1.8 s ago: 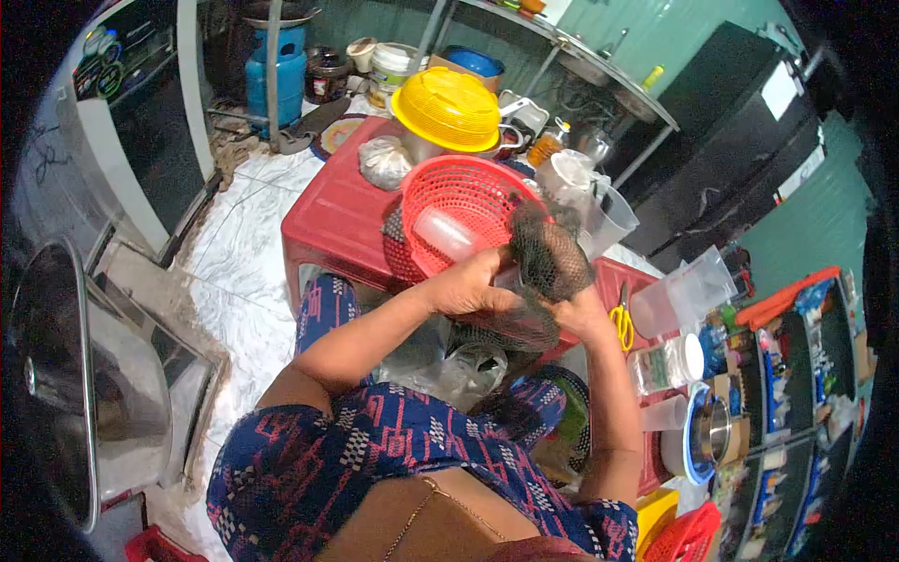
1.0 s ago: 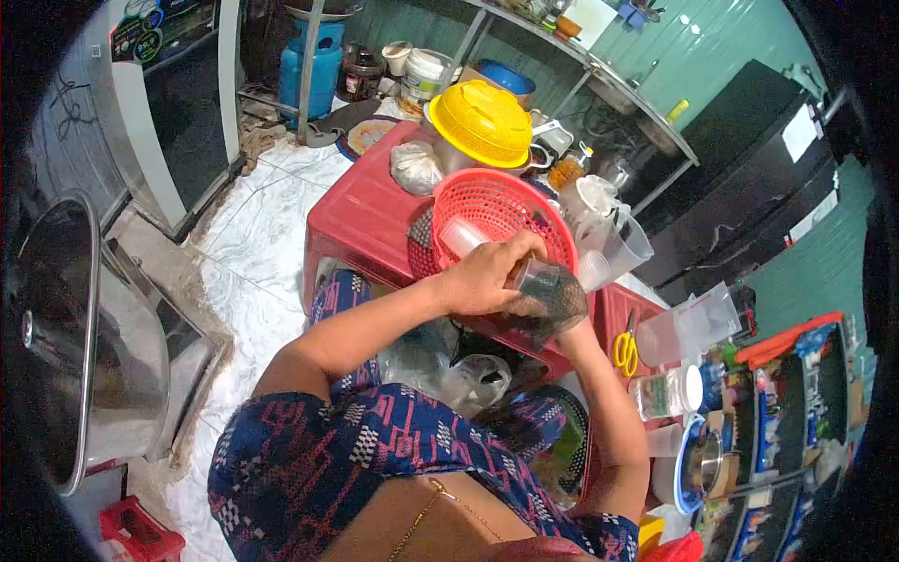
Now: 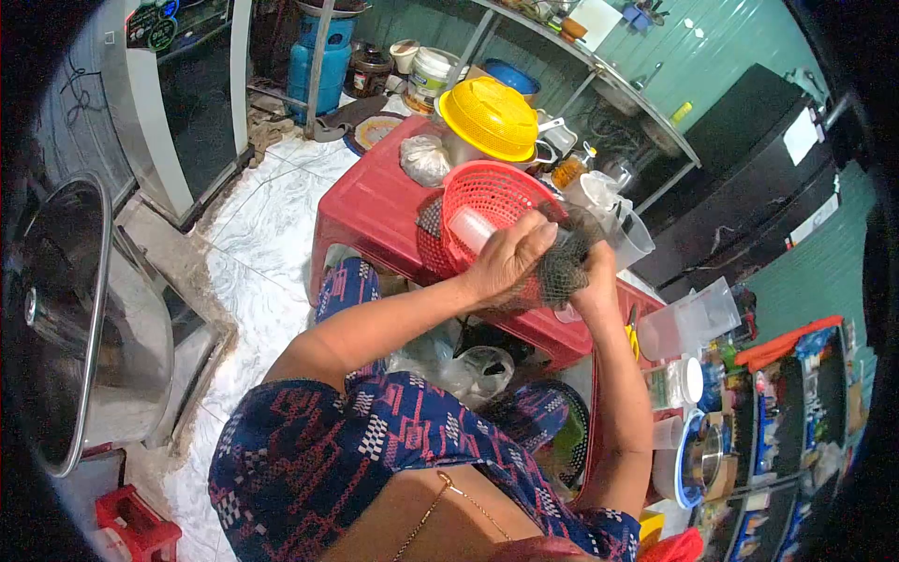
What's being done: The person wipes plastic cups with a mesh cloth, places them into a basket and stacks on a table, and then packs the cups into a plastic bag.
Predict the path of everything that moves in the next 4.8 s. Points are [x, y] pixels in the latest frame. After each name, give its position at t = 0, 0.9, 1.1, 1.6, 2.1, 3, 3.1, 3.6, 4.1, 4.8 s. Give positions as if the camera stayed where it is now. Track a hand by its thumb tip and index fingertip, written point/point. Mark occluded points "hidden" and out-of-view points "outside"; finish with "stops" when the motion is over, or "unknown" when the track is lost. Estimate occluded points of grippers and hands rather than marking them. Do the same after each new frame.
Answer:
dark mesh cloth: [565, 257] [554, 242] [549, 264] [519, 388] [505, 404] [509, 401] [508, 401] [513, 405] [512, 401] [602, 368]
clear plastic cup: [551, 246] [525, 223] [544, 241] [589, 250] [599, 260] [600, 260] [600, 259] [606, 259] [606, 259] hidden
clear plastic cup: hidden hidden hidden hidden hidden hidden hidden hidden [498, 273] [581, 285]
stack of clear plastic cups: [472, 229] [472, 229] [472, 229] [472, 229] [472, 229] [472, 229] [472, 229] [472, 229] [508, 259] [492, 237]
left hand: [548, 234]/[553, 240] [533, 221]/[547, 226] [540, 234]/[549, 241] [582, 241]/[582, 241] [589, 285]/[589, 281] [573, 296]/[577, 287] [569, 302]/[574, 291] [572, 279]/[575, 269] [497, 263]/[502, 251] [574, 289]/[571, 300]
right hand: [548, 255]/[559, 213] [562, 249]/[572, 211] [575, 247]/[574, 227] [526, 395]/[517, 370] [528, 400]/[522, 386] [524, 397]/[519, 381] [525, 397]/[521, 381] [528, 403]/[524, 385] [524, 399]/[520, 382] [576, 382]/[595, 359]

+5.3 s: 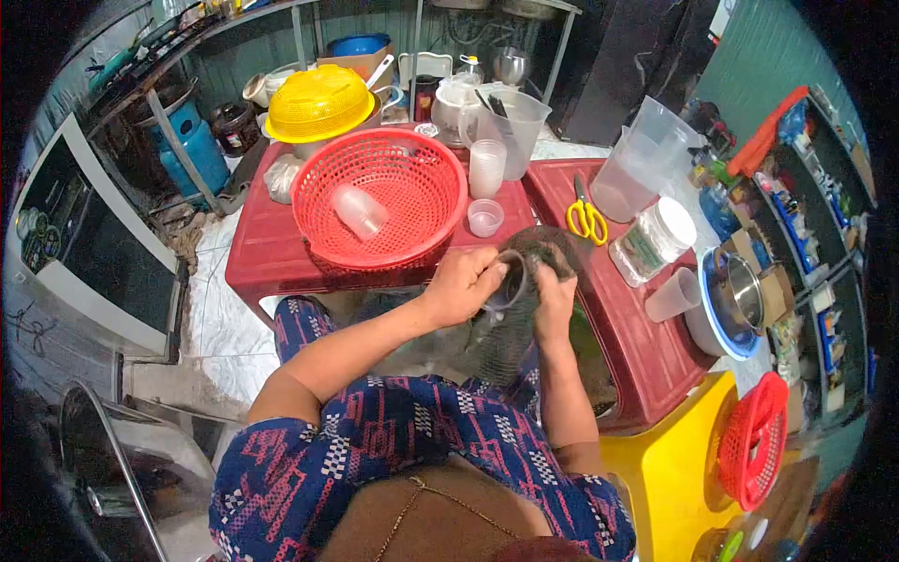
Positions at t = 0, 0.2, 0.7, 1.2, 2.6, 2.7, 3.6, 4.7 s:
dark mesh cloth: [523, 298] [528, 319] [503, 312] [523, 293] [522, 283] [525, 289] [528, 329] [550, 327]
clear plastic cup: [506, 280] [512, 280] [512, 284] [503, 277] [500, 283] [505, 282] [499, 252] hidden
left hand: [502, 270]/[491, 276] [504, 260]/[489, 266] [502, 275]/[486, 281] [497, 273]/[487, 272] [507, 295]/[490, 295] [507, 302]/[492, 280] [494, 180]/[493, 173] [408, 357]/[409, 347]
right hand: [535, 261]/[528, 246] [528, 275]/[521, 261] [547, 269]/[523, 263] [516, 300]/[536, 256] [504, 286]/[509, 268] [505, 293]/[509, 270] [516, 331]/[525, 314] [560, 330]/[567, 317]

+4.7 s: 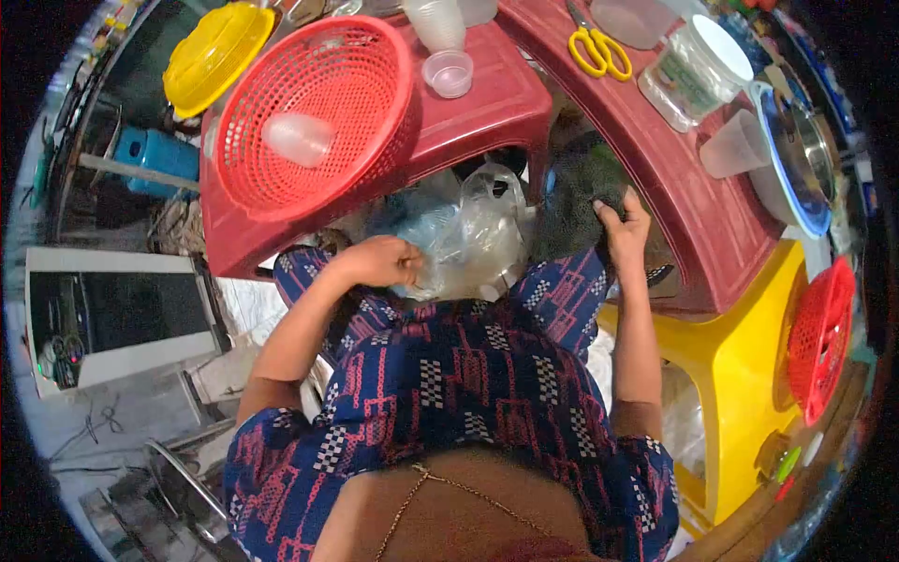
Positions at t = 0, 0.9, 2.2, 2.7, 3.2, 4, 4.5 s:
dark mesh cloth: [583, 204] [583, 199] [596, 204] [593, 203] [594, 204] [566, 197] [565, 195]
clear plastic cup: hidden hidden [507, 123] [455, 53] [448, 71] [440, 73] [440, 73]
left hand: [415, 282]/[415, 267] [478, 204]/[469, 205] [510, 189]/[517, 167] [464, 109]/[465, 81] [451, 115]/[461, 78] [345, 235]/[368, 178] [289, 146]/[320, 93]
right hand: [598, 206]/[603, 186] [609, 222]/[610, 199] [610, 219]/[620, 217] [605, 212]/[616, 211] [605, 214]/[618, 211] [584, 200]/[595, 199] [583, 199]/[594, 196]

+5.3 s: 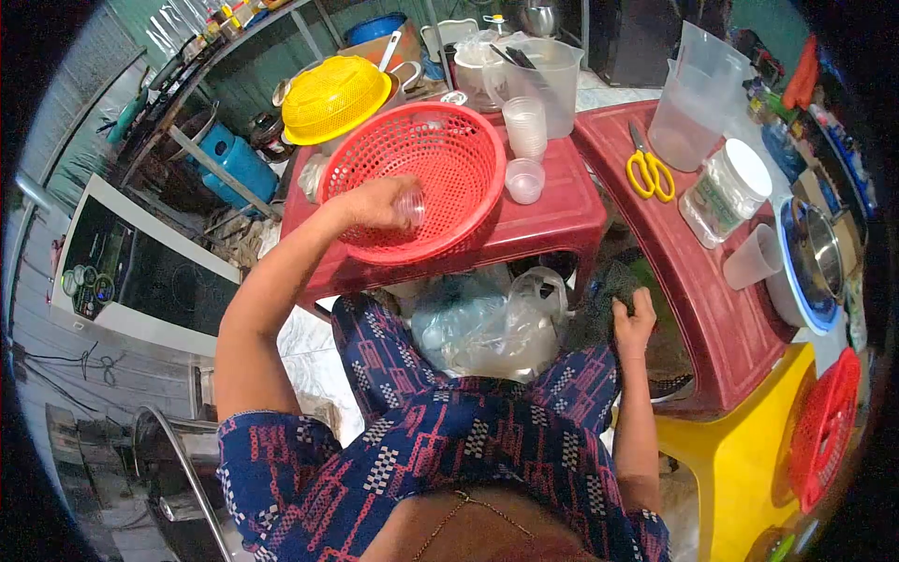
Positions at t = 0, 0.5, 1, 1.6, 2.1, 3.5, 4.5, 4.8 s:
dark mesh cloth: [604, 298] [603, 299] [603, 297] [603, 296] [606, 298] [580, 344] [577, 304] [546, 329]
clear plastic cup: [409, 209] [413, 202] [413, 204] [419, 204] [423, 196] [580, 293] [549, 306] [533, 328]
left hand: [407, 230]/[424, 193] [415, 223]/[422, 187] [419, 222]/[421, 185] [419, 228]/[428, 196] [430, 218]/[438, 184] [563, 333]/[561, 315] [548, 322]/[542, 284] [535, 298]/[545, 337]
right hand: [620, 300]/[630, 301] [620, 301]/[629, 301] [620, 301]/[629, 301] [619, 301]/[631, 304] [620, 302]/[629, 302] [625, 260]/[601, 253] [554, 301]/[565, 286] [521, 330]/[539, 299]

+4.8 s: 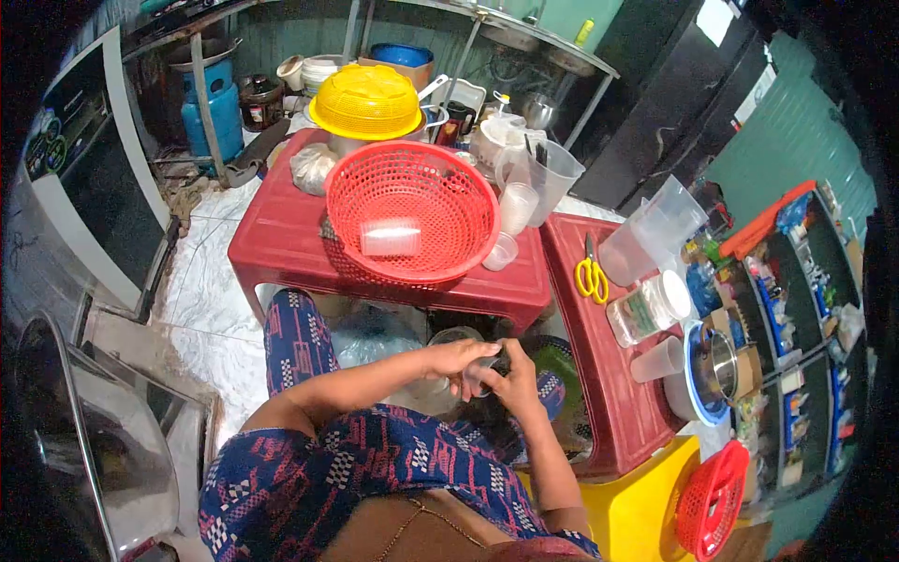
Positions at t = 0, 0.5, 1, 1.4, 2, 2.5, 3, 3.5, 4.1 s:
dark mesh cloth: [497, 372] [502, 367] [486, 358] [492, 351] [495, 389] [527, 344] [481, 388] [484, 377] [482, 376]
clear plastic cup: [485, 370] [478, 352] [477, 355] [480, 347] [494, 365] [501, 348] [540, 261] [503, 241] [517, 250]
left hand: [497, 345]/[489, 380] [480, 329]/[482, 345] [477, 329]/[479, 347] [480, 319]/[485, 337] [482, 351]/[481, 360] [505, 345]/[498, 361] [538, 286]/[528, 283] [508, 264]/[503, 253] [526, 267]/[517, 262]
right hand: [476, 369]/[497, 347] [510, 358]/[516, 341] [460, 388]/[481, 344] [464, 368]/[483, 337] [511, 353]/[512, 343] [517, 346]/[529, 330] [496, 361]/[492, 359] [479, 369]/[475, 368] [476, 371]/[474, 368]

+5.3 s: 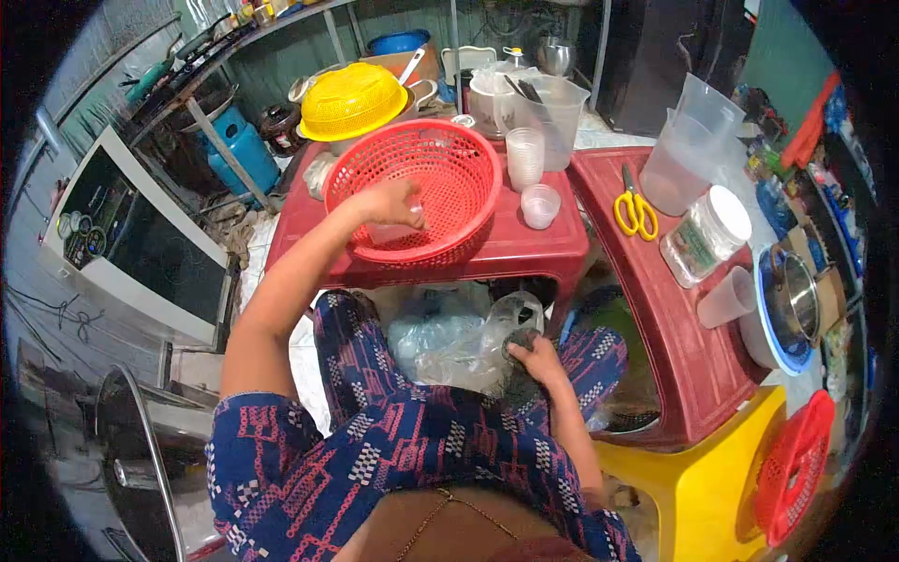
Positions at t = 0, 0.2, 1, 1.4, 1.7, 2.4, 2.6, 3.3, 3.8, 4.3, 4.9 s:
dark mesh cloth: [520, 351] [521, 350] [525, 355] [574, 293] [565, 326] [574, 295] [543, 306] [523, 318] [516, 312] [528, 317] [517, 323]
clear plastic cup: [413, 214] [414, 214] [445, 162] [555, 257] [558, 306] [517, 299] [506, 311] [512, 327] [509, 331] [498, 294] [511, 309]
left hand: [422, 229]/[418, 196] [419, 224]/[415, 201] [431, 154]/[442, 143] [545, 269]/[563, 277] [551, 339]/[541, 326] [522, 331]/[510, 311] [517, 337]/[508, 294] [510, 301]/[511, 337] [510, 306]/[508, 338] [503, 292]/[488, 283] [517, 303]/[512, 304]
right hand: [510, 345]/[514, 341] [513, 347]/[516, 341] [531, 333]/[529, 326] [534, 316]/[558, 276] [595, 282]/[598, 272] [589, 311]/[593, 295] [545, 317]/[545, 296] [510, 329]/[517, 305] [508, 324]/[510, 307] [517, 311]/[538, 294] [500, 342]/[508, 306]

